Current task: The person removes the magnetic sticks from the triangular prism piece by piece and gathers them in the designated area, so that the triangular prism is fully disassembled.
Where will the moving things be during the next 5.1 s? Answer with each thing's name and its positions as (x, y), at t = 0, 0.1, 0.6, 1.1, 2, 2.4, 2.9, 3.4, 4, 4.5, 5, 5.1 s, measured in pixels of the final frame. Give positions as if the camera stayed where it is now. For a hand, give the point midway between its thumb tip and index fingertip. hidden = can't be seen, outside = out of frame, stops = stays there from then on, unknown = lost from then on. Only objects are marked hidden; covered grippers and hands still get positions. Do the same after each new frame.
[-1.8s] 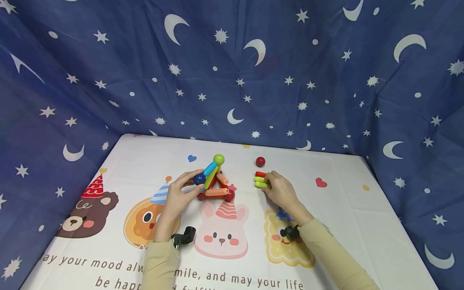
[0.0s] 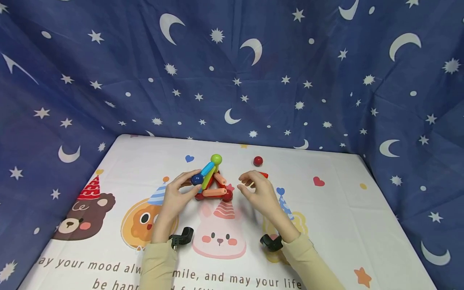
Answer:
long peach magnetic stick: (215, 192) (215, 192) (214, 193) (213, 197) (209, 198) (211, 197) (217, 201) (239, 200) (270, 196) (286, 185) (286, 178) (286, 177)
right hand: (239, 183) (234, 184) (219, 193) (209, 198) (202, 196) (203, 195) (210, 199) (233, 200) (264, 194) (280, 185) (281, 178) (280, 177)

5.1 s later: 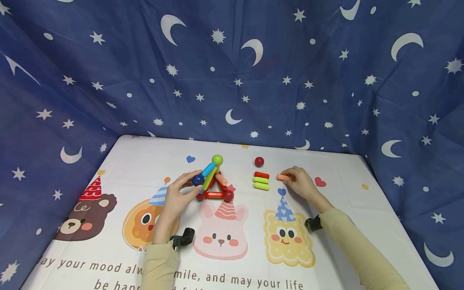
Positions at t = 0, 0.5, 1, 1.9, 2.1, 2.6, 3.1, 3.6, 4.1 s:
right hand: (281, 178) (279, 178) (281, 176) (263, 164) (248, 164) (220, 169) (218, 175) stops

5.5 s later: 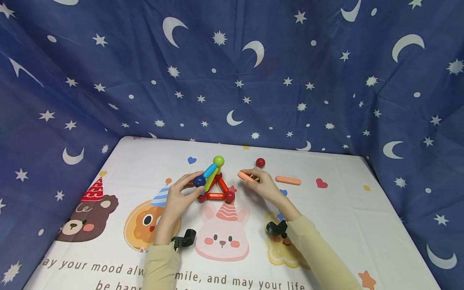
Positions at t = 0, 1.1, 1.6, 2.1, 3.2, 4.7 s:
long peach magnetic stick: (248, 178) (284, 188) (286, 187) stops
right hand: (242, 177) (280, 187) (283, 187) (283, 184) (279, 174) (214, 163)

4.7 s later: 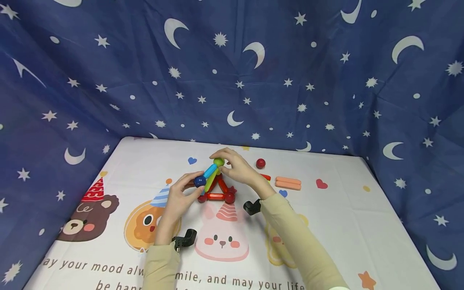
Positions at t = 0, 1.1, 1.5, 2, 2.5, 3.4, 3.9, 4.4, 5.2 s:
lime green magnetic ball: (219, 161) (220, 162) (219, 161) (218, 161) (224, 155) (238, 160) (263, 166) (275, 165) (272, 165)
right hand: (214, 163) (214, 165) (213, 164) (212, 161) (219, 155) (235, 159) (259, 165) (270, 164) (268, 164)

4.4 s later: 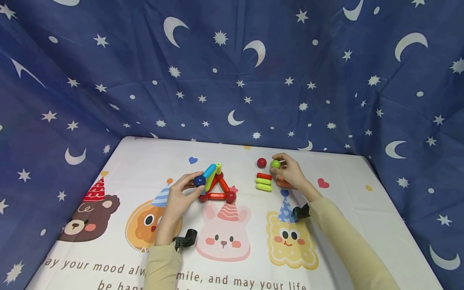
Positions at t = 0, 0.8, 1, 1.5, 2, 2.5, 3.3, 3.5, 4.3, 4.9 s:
right hand: (271, 163) (269, 163) (269, 163) (271, 163) (274, 159) (266, 154) (225, 163) (216, 167) (212, 170) (204, 181)

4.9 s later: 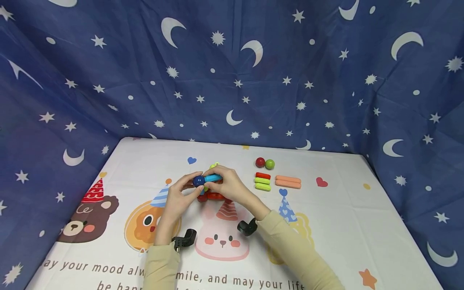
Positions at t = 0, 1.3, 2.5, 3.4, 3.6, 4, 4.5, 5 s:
short light blue magnetic stick: (212, 178) (226, 182) (266, 191) (263, 191) (262, 192) (261, 191) (261, 191) hidden
right hand: (203, 181) (218, 178) (260, 189) (264, 192) (267, 192) (269, 190) (262, 182) (236, 176)

